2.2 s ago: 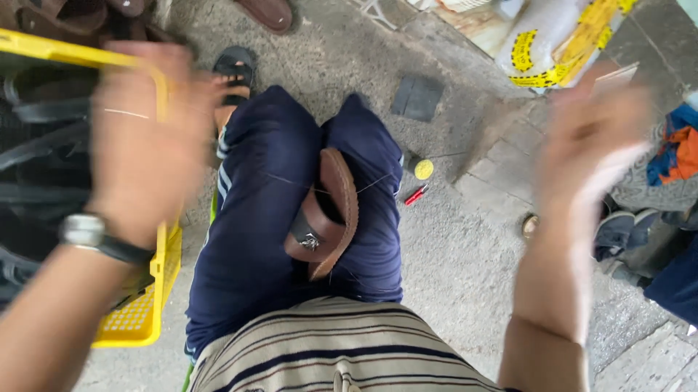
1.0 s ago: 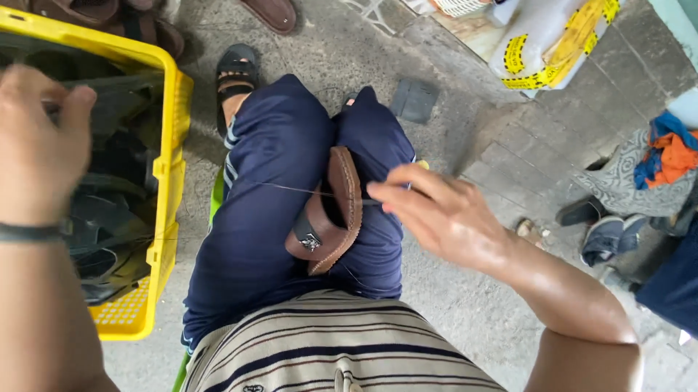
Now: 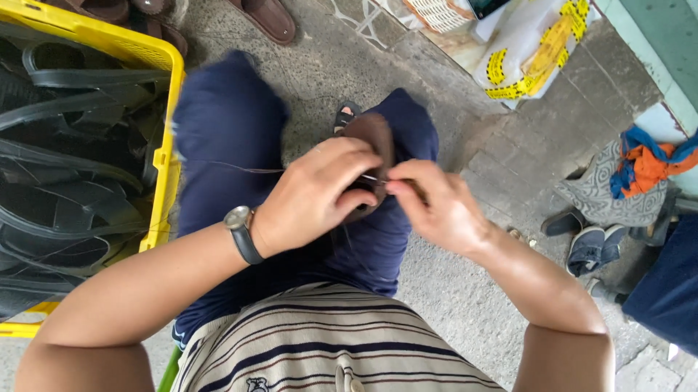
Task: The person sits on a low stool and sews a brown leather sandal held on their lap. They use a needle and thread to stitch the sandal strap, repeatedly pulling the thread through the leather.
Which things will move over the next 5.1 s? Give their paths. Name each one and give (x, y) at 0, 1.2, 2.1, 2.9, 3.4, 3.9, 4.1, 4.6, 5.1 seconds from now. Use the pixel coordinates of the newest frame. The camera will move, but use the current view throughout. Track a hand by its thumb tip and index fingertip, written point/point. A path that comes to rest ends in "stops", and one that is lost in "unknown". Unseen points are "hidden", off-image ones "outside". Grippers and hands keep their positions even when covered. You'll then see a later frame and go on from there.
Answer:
brown leather sandal: (363, 163) (360, 190) (358, 185) (354, 182) (353, 192) (342, 207) (342, 207) (355, 185) (345, 200)
wooden-handled sewing awl: (380, 180) (379, 207) (368, 205) (367, 218) (367, 228) (384, 225) (390, 223) (383, 219) (372, 206)
thin brown thread: (256, 170) (256, 170) (264, 173) (288, 178) (333, 218) (314, 195) (316, 194) (319, 192) (322, 190)
left hand: (381, 197)/(381, 161) (366, 214)/(374, 174) (366, 206)/(360, 188) (376, 219)/(389, 199) (352, 249)/(368, 191) (223, 143)/(234, 112) (326, 208)/(312, 208) (363, 218)/(374, 197) (260, 157)/(258, 139)
right hand: (392, 188)/(388, 179) (405, 218)/(385, 203) (376, 211)/(376, 201) (427, 231)/(398, 208) (365, 227)/(356, 224) (608, 248)/(599, 237) (381, 232)/(389, 203) (382, 217)/(376, 196) (404, 211)/(376, 205)

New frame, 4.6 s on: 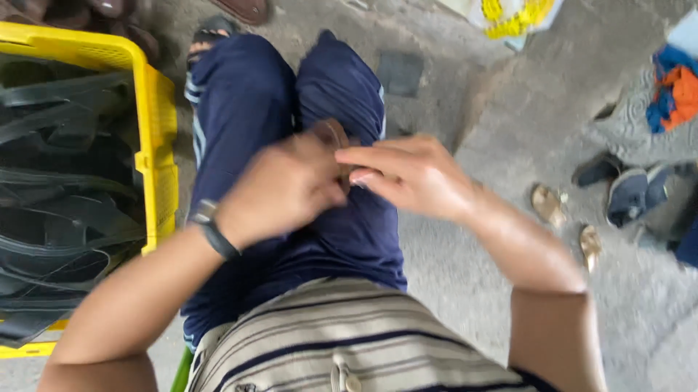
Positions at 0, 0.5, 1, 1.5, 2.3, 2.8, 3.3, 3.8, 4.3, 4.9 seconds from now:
brown leather sandal: (327, 152) (318, 171) (329, 160) (332, 167) (336, 165) (336, 165) (309, 165) (314, 168) (323, 159) (327, 163)
wooden-handled sewing awl: (360, 184) (349, 173) (339, 169) (342, 178) (342, 191) (350, 185) (356, 179) (362, 177) (343, 161) (337, 169)
thin brown thread: (290, 169) (296, 165) (235, 149) (230, 156) (319, 202) (287, 163) (270, 159) (254, 154) (227, 142) (326, 168)
left hand: (339, 186)/(347, 161) (214, 137)/(207, 117) (338, 177)/(320, 163) (330, 187)/(324, 160) (336, 231)/(336, 157) (168, 126)/(166, 89) (288, 128)/(299, 128) (97, 67)/(92, 63) (346, 178)/(334, 146) (335, 190)/(326, 156)
right hand: (359, 182)/(347, 158) (388, 172)/(354, 171) (359, 174)/(349, 166) (364, 188)/(354, 171) (335, 200)/(326, 191) unknown

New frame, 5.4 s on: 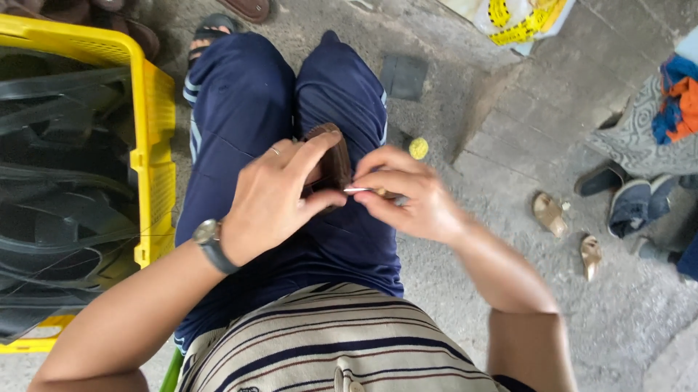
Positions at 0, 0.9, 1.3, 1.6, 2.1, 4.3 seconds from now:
brown leather sandal: (329, 163) (313, 169) (306, 159) (311, 141) (319, 160) (314, 166)
wooden-handled sewing awl: (369, 191) (429, 166) (356, 157) (373, 164) (349, 159) (431, 156)
thin brown thread: (340, 192) (275, 152) (240, 130) (331, 175) hidden hidden
left hand: (343, 197)/(337, 140) (278, 168)/(266, 121) (267, 85)/(282, 100) (322, 180)/(327, 173) (326, 180)/(318, 141) (273, 160)/(269, 115)
right hand: (360, 198)/(353, 184) (408, 158)/(412, 142) (353, 141)/(330, 140) (347, 163)/(335, 135) (387, 165)/(352, 154) (408, 153)/(405, 133)

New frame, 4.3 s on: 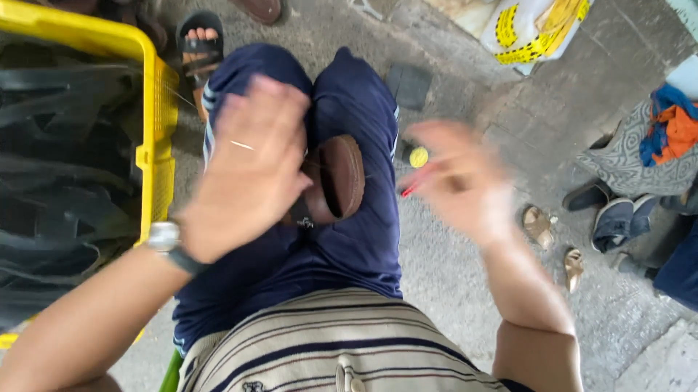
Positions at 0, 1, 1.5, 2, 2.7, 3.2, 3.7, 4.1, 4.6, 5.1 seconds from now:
brown leather sandal: (330, 182) (330, 182) (340, 174) (341, 181) (350, 180) (339, 185) (329, 184) (329, 184) (326, 172) (329, 172)
wooden-handled sewing awl: (449, 182) (362, 169) (359, 165) (368, 174) (383, 190) (398, 206) (399, 167) (400, 138) (373, 170) (360, 163)
thin brown thread: hidden (293, 148) (256, 129) (258, 138) (278, 152) (338, 190) (284, 139) (376, 157) (348, 112) (281, 169)
left hand: (291, 173)/(292, 130) (191, 92)/(177, 60) (358, 186)/(349, 148) (338, 173)/(350, 170) (372, 205)/(369, 178) (352, 213)/(350, 151) (216, 120)/(219, 127) (306, 174)/(304, 134) (308, 112)/(322, 107) (176, 99)/(179, 63)
right hand: (426, 176)/(426, 158) (393, 174)/(367, 164) (391, 175)/(369, 162) (377, 182)/(375, 168) (418, 199)/(381, 177) (375, 209)/(366, 206) (663, 153)/(684, 156) (408, 156)/(409, 143) (380, 159)/(347, 140) (399, 162)/(366, 153)

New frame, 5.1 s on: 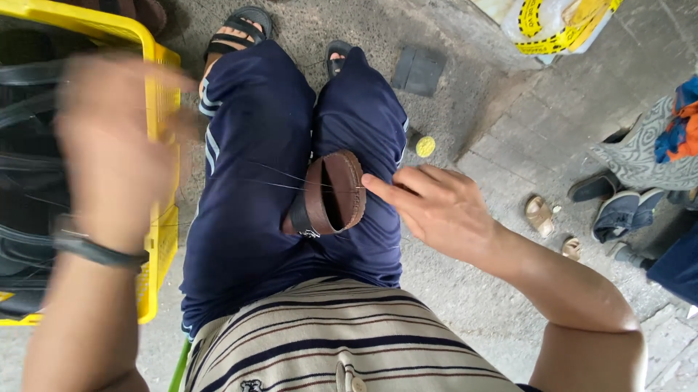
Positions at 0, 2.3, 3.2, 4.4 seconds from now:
wooden-handled sewing awl: (361, 188) (394, 173) (359, 185) (367, 183)
left hand: (176, 124)/(177, 90) (306, 195)/(298, 158) (148, 118)/(104, 107) (309, 191)/(312, 182)
right hand: (401, 187)/(368, 180) (397, 185)/(393, 158) (395, 189)/(372, 183) (380, 195)/(377, 182)

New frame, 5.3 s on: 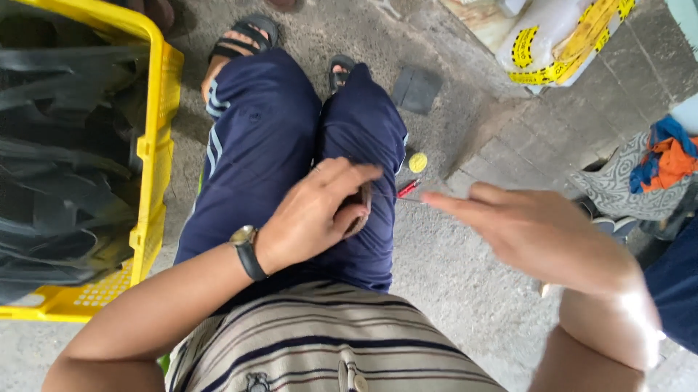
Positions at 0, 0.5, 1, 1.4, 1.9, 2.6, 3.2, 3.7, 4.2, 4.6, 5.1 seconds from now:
brown leather sandal: (356, 207) (334, 199) (334, 199) (329, 200) (326, 205) (346, 212) (350, 210) (327, 209) (327, 209) (325, 211) (334, 212)
wooden-handled sewing awl: (416, 200) (356, 209) (423, 192) (376, 198) (366, 192) (359, 195) (349, 199) (340, 204) (688, 109) (371, 211) (373, 180)
thin brown thread: (387, 198) (334, 212) (320, 197) (310, 186) (299, 174) (262, 154) (385, 188) (334, 184) (286, 180) hidden hidden
left hand: (360, 209)/(377, 174) (325, 216)/(321, 161) (293, 182)/(294, 141) (298, 126)/(308, 139) (136, 98)/(97, 67) (360, 213)/(340, 194) (357, 216)/(375, 181) (325, 232)/(331, 160) (151, 135)/(142, 114) (303, 188)/(313, 216) (319, 203)/(328, 208)
right hand: (466, 216)/(421, 189) (352, 221)/(350, 209) (416, 194)/(411, 176) (387, 176)/(356, 171) (395, 192)/(372, 189) (376, 196)/(373, 192) (479, 206)/(424, 183) (355, 215)/(339, 205) (631, 95)/(626, 98) (372, 194)/(370, 196) (364, 193)/(357, 164)

